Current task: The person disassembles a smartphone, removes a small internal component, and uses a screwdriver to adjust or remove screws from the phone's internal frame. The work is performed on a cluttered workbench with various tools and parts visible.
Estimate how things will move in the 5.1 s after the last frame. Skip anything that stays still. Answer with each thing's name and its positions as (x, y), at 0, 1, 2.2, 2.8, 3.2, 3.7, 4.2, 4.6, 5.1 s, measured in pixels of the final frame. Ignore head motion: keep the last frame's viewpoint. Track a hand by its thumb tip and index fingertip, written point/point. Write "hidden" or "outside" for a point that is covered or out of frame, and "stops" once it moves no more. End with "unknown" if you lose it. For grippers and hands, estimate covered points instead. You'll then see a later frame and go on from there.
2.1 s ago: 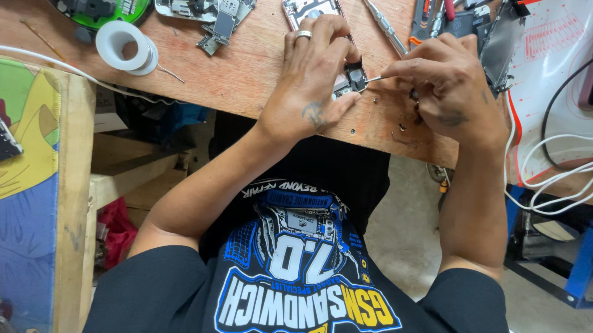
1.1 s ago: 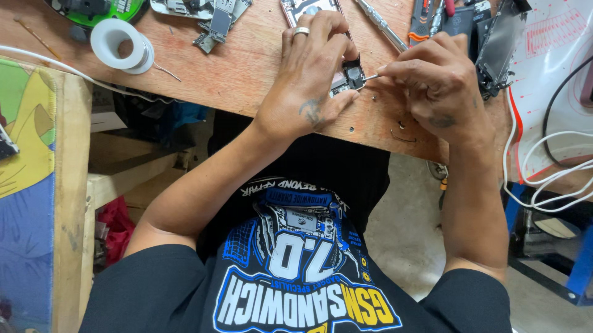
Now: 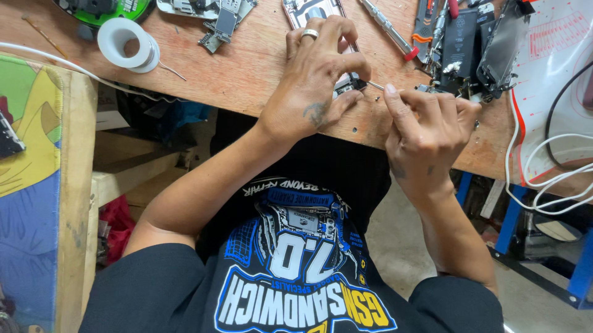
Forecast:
metal tweezers: (395, 93) (389, 103) (389, 102) (381, 108) (393, 103) (383, 107) (385, 102) (399, 101) (397, 92)
left hand: (361, 100)/(361, 81) (362, 99)/(358, 66) (362, 99)/(358, 59) (362, 98)/(363, 73) (365, 102)/(359, 79) (365, 97)/(357, 68) (364, 98)/(359, 69) (362, 102)/(351, 77) (365, 102)/(348, 60)
right hand: (403, 113)/(390, 92) (386, 104)/(387, 87) (385, 106)/(381, 86) (380, 116)/(377, 93) (393, 111)/(392, 92) (383, 116)/(378, 91) (386, 113)/(379, 90) (397, 106)/(396, 91) (397, 96)/(395, 87)

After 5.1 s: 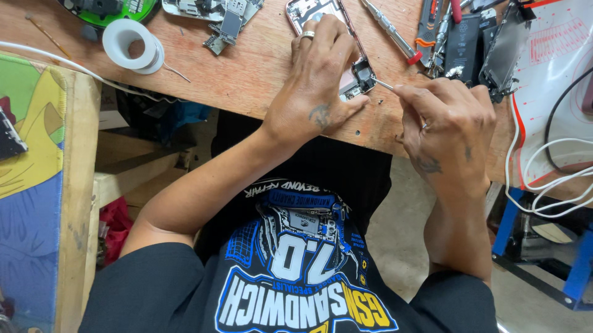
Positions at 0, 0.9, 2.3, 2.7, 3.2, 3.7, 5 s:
metal tweezers: (402, 94) (404, 76) (400, 100) (399, 100) (395, 96) (414, 79) (402, 71)
silver screwdriver with red cap: (389, 29) (389, 29) (389, 29) (389, 29) (389, 29) (389, 29) (455, 52)
left hand: (369, 104)/(353, 62) (367, 100)/(358, 60) (377, 112)/(361, 50) (380, 118)/(357, 55) (378, 115)/(357, 53) (371, 102)/(356, 55) (352, 101)/(369, 37)
right hand: (403, 99)/(400, 90) (419, 86)/(402, 80) (398, 107)/(399, 100) (392, 112)/(392, 98) (397, 110)/(393, 95) (411, 86)/(412, 73) (458, 57)/(485, 36)

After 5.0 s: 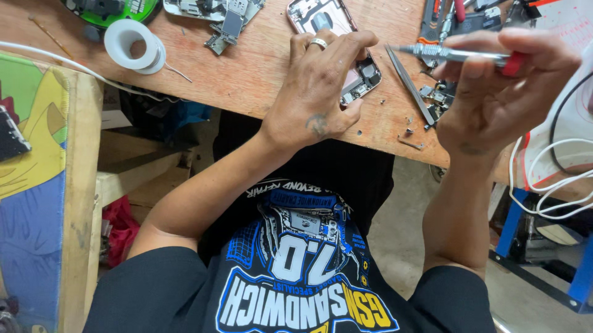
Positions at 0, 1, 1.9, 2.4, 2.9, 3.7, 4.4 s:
silver screwdriver with red cap: (459, 56) (416, 67) (419, 70) (419, 70) (420, 69) (409, 63) (412, 71)
right hand: (462, 60)/(490, 39) (408, 57)/(444, 32) (402, 62)/(445, 40) (402, 62)/(443, 41) (404, 60)/(443, 40) (393, 76)/(427, 38) (392, 86)/(424, 43)

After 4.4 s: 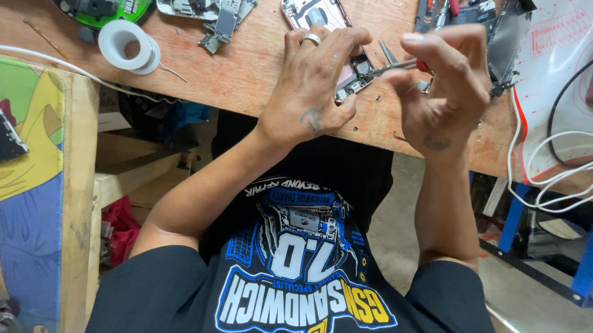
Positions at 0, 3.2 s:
pink smartphone housing: (327, 45) (362, 34)
silver screwdriver with red cap: (400, 66) (422, 70)
right hand: (383, 82)/(412, 38) (437, 114)/(523, 84)

